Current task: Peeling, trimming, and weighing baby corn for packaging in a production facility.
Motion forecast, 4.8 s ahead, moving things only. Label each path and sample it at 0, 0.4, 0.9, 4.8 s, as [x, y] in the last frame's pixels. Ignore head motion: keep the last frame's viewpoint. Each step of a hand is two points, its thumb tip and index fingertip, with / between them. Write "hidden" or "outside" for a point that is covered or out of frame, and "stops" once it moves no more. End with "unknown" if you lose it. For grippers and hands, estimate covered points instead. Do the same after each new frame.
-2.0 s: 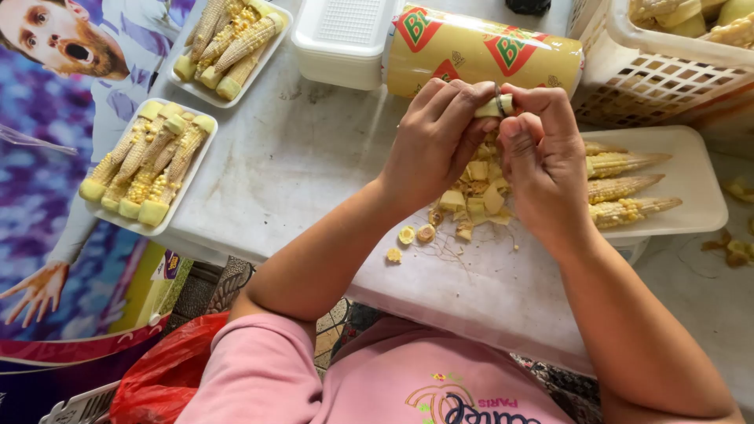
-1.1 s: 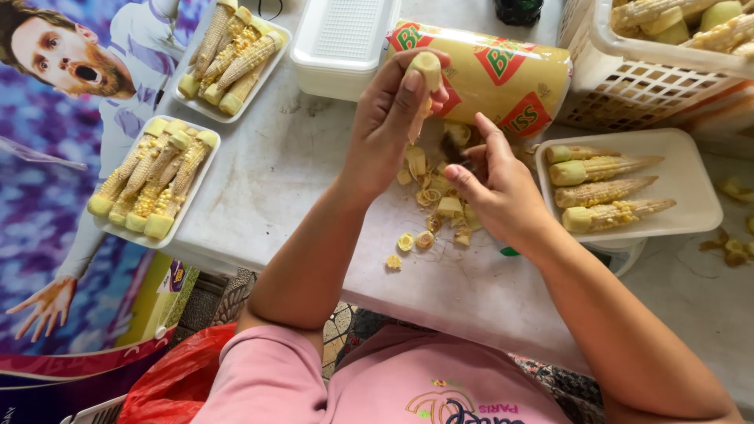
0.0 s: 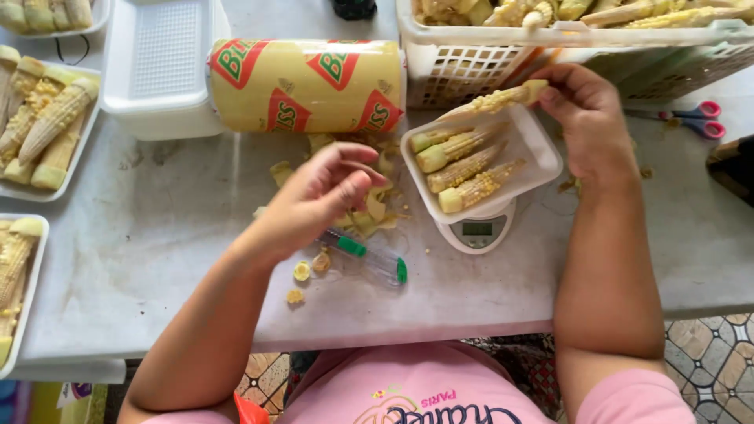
baby corn with bumpy yellow kernels and green stub: [495, 101] [484, 118] [487, 114] [499, 136]
left hand: [363, 181]/[376, 162] [392, 209]/[408, 175] [388, 201]/[405, 172] [368, 276]/[352, 253]
right hand: [540, 90]/[536, 78] [530, 103]/[524, 96] [533, 110]/[527, 100] [567, 327]/[565, 336]

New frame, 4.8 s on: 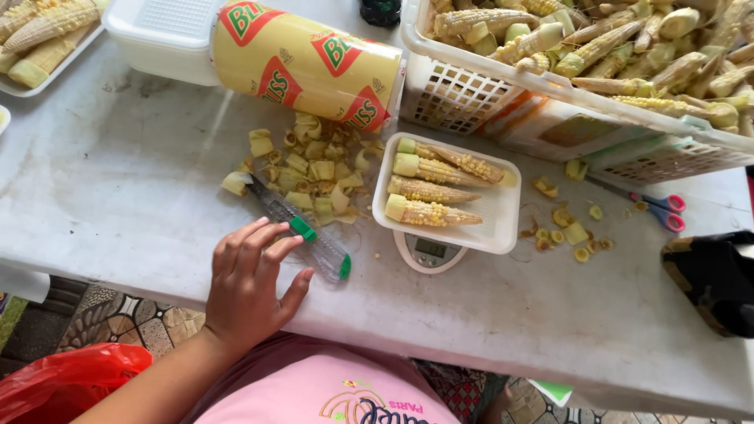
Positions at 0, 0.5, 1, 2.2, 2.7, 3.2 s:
left hand: [307, 268]/[297, 240] [244, 223]/[277, 240] [262, 203]/[285, 204] unknown
right hand: [502, 384]/[499, 393] outside [651, 328]/[634, 323] [648, 179]/[702, 142] [641, 176]/[682, 130] [628, 167]/[687, 129]

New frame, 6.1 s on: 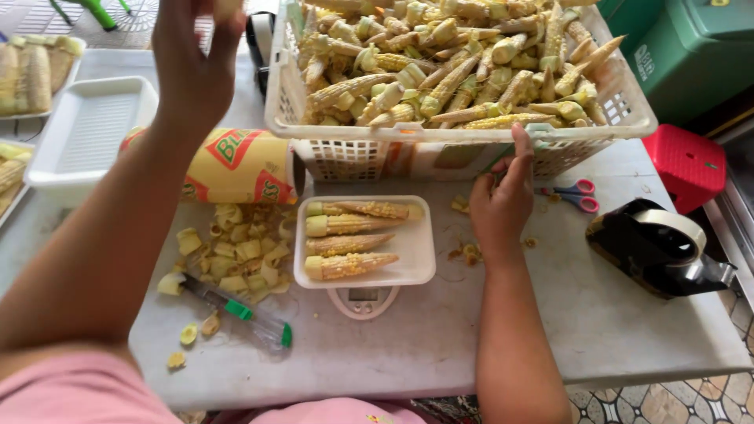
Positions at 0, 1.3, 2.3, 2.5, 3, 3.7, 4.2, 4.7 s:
slender pale baby corn: [227, 9] [230, 256] [87, 193] [99, 217] [133, 226] [163, 212] [197, 237] [205, 247]
clear and green utility knife: [239, 311] [239, 311] [236, 290] [241, 275] [248, 306] [246, 302] [250, 303] [232, 270]
left hand: [227, 41]/[208, 31] [210, 265]/[224, 238] [66, 200]/[125, 193] [58, 200]/[137, 213] [115, 192]/[141, 232] [165, 219]/[184, 210] [182, 242]/[220, 233] [203, 254]/[221, 232]
right hand: [495, 180]/[514, 129] [254, 258]/[255, 230] [244, 308]/[232, 272] [250, 295]/[241, 260] [234, 279]/[221, 273] [231, 269]/[239, 251] [234, 267]/[244, 223] [228, 272]/[234, 228]

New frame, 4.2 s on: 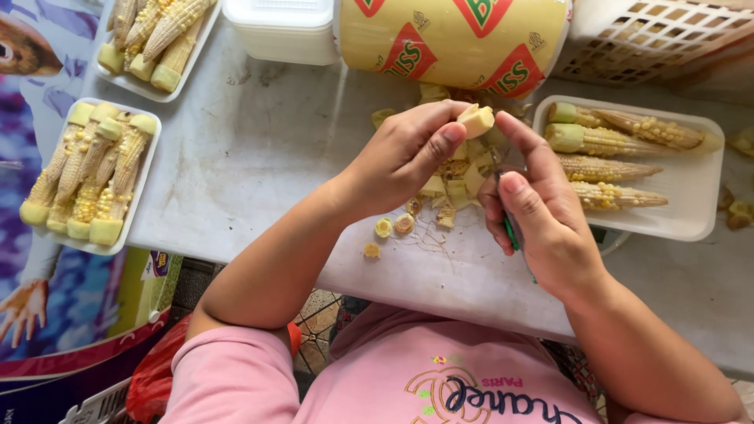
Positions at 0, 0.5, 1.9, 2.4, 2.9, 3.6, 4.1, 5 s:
slender pale baby corn: [464, 127] [467, 141] [476, 141] [478, 148] [474, 149] [452, 158] [455, 181] [460, 180]
clear and green utility knife: [510, 224] [496, 177] [494, 169] [493, 153] [509, 159] [474, 216] stops
left hand: [463, 132]/[480, 126] [472, 151]/[483, 125] [475, 152]/[483, 123] [482, 158]/[485, 131] [472, 154]/[479, 141] [468, 178]/[474, 142] [468, 201]/[477, 163] [464, 196]/[471, 166]
right hand: [511, 177]/[501, 116] [499, 181]/[494, 121] [492, 178]/[491, 122] [494, 169]/[492, 144] [506, 170]/[504, 132] [493, 183]/[499, 155] [486, 171]/[485, 178] [494, 165]/[493, 172]

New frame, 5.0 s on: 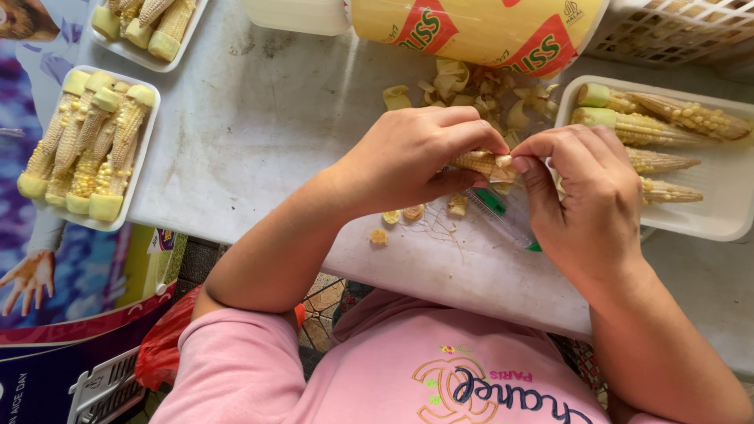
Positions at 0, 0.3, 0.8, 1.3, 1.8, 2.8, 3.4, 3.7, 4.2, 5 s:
slender pale baby corn: [483, 165] [483, 161] [463, 112] [466, 120] [495, 172] [479, 149] [674, 136] [705, 142] [453, 114] [486, 134]
pale piece of corn husk: [504, 168] [513, 160] [524, 137] hidden hidden hidden hidden hidden hidden hidden
left hand: [486, 182]/[497, 150] [490, 181]/[510, 136] [470, 129]/[479, 97] [464, 141]/[476, 110] [496, 179]/[520, 137] [486, 158]/[511, 97] [443, 89]/[408, 8] [483, 101]/[476, 58] [429, 103]/[453, 57] [499, 162]/[507, 124]
right hand: [523, 149]/[521, 158] [540, 140]/[536, 149] [568, 135]/[561, 139] [545, 140]/[542, 121] [539, 136]/[547, 155] [505, 144]/[503, 137] [753, 159]/outside outside [493, 158]/[480, 140] [508, 127]/[511, 130]

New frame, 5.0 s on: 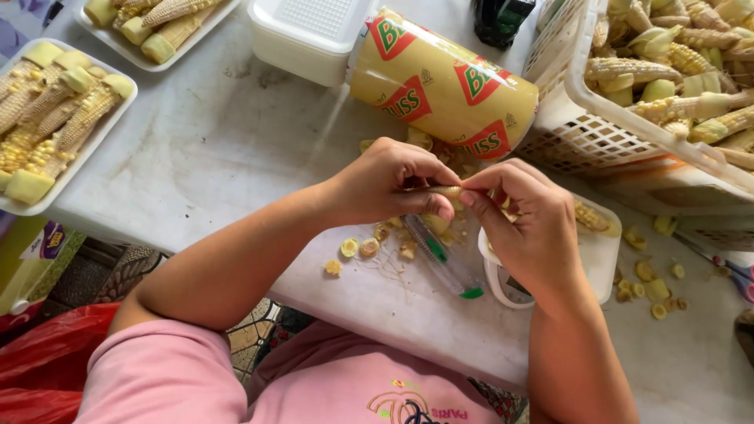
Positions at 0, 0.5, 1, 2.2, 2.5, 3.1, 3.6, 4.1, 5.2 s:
slender pale baby corn: [445, 193] [443, 190] [449, 192] [436, 190] [434, 191] [440, 192] [439, 191] [428, 184] [574, 222]
left hand: [452, 217]/[460, 189] [454, 214]/[462, 194] [454, 214]/[460, 200] [452, 214]/[451, 190] [455, 212]/[451, 187] [457, 214]/[450, 189] [459, 213]/[451, 188] [450, 178]/[458, 171] [430, 136]/[425, 130]
right hand: [463, 191]/[465, 193] [512, 161]/[507, 187] [464, 188]/[475, 199] [467, 189]/[474, 194] [488, 175]/[492, 195] [484, 176]/[488, 189] [479, 180]/[482, 179] [461, 193]/[464, 182] [605, 243]/[612, 232]

